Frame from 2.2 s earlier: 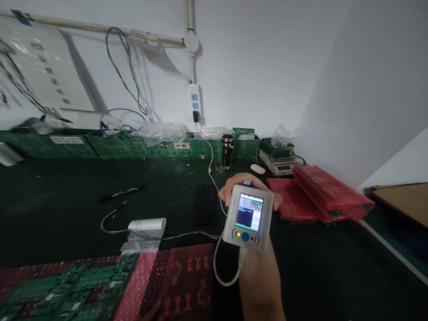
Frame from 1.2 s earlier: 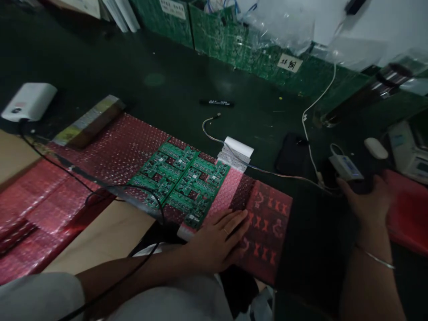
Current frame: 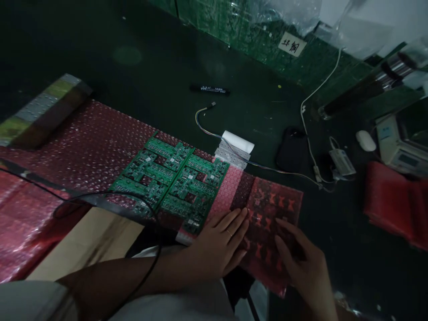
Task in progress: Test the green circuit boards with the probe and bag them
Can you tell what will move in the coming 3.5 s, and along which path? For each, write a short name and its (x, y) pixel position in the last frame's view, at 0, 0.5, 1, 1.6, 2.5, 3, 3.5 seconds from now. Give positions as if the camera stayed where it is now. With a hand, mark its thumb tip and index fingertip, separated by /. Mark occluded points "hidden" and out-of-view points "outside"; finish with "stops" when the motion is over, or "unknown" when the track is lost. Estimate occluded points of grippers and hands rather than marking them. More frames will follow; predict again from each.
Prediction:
red bubble wrap sheet: (269, 232) (266, 238) (257, 242) (212, 215) (148, 213) (140, 193) (120, 191)
green circuit board: (195, 190) (201, 187) (225, 196) hidden hidden hidden hidden
green circuit board: (150, 174) (150, 174) (150, 174) (150, 174) (167, 166) hidden hidden
left hand: (246, 252)/(250, 223) (209, 212)/(215, 188) (233, 223)/(239, 201) (194, 243)/(200, 219) (159, 197)/(168, 175) (134, 221)/(139, 193) (21, 129)/outside
right hand: (278, 238)/(276, 223) (277, 236)/(271, 218) (251, 226)/(249, 209) (227, 215)/(252, 193) (146, 195)/(158, 176) (159, 194)/(193, 166) (139, 189)/(150, 165)

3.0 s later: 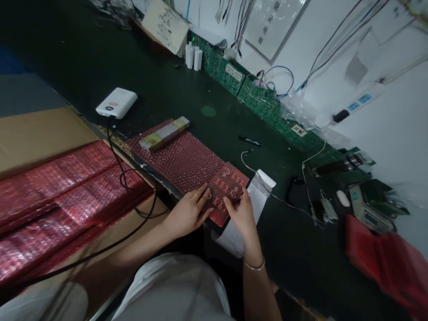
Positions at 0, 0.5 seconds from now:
left hand: (211, 210)/(211, 194) (171, 143)/(159, 129)
right hand: (228, 196)/(244, 185) (225, 189)/(226, 178)

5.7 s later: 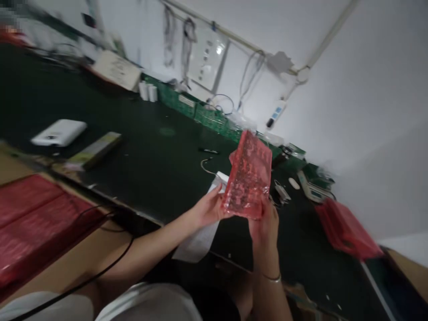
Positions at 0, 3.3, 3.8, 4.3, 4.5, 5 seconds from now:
red bubble wrap sheet: hidden (193, 205) (202, 203) stops
green circuit board: hidden (177, 186) (177, 186) (182, 186) (180, 185) (186, 194)
green circuit board: hidden hidden (273, 239) (272, 234) (274, 233) (293, 242)
right hand: (257, 197)/(248, 194) (271, 259)/(286, 254) (317, 283)/(322, 292) (258, 241)/(278, 239) (265, 241)/(282, 239) (286, 243)/(299, 247)

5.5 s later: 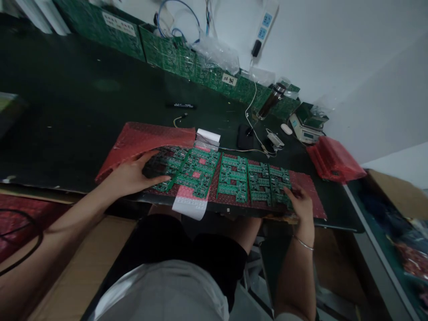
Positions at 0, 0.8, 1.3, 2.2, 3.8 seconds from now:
long yellow and grey bar: (8, 111) (8, 111) (8, 111) hidden outside
red bubble wrap sheet: (175, 174) (175, 174) (175, 174) (175, 174) (89, 164)
green circuit board: (166, 167) (152, 172) stops
left hand: (168, 174)/(155, 151) (206, 188)/(206, 168) (215, 193)/(217, 172) (243, 208)/(248, 198) outside
right hand: (285, 187)/(291, 186) (244, 190)/(249, 175) (243, 191)/(248, 176) (272, 194)/(276, 184) (36, 172)/(36, 156)

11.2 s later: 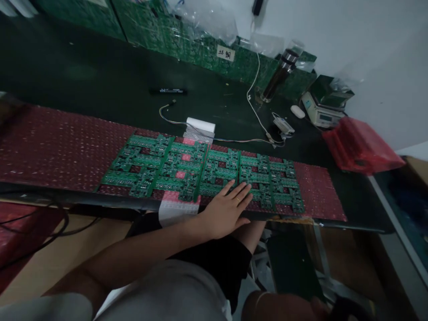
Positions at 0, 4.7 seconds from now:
left hand: (251, 222)/(254, 197) (264, 221)/(271, 198)

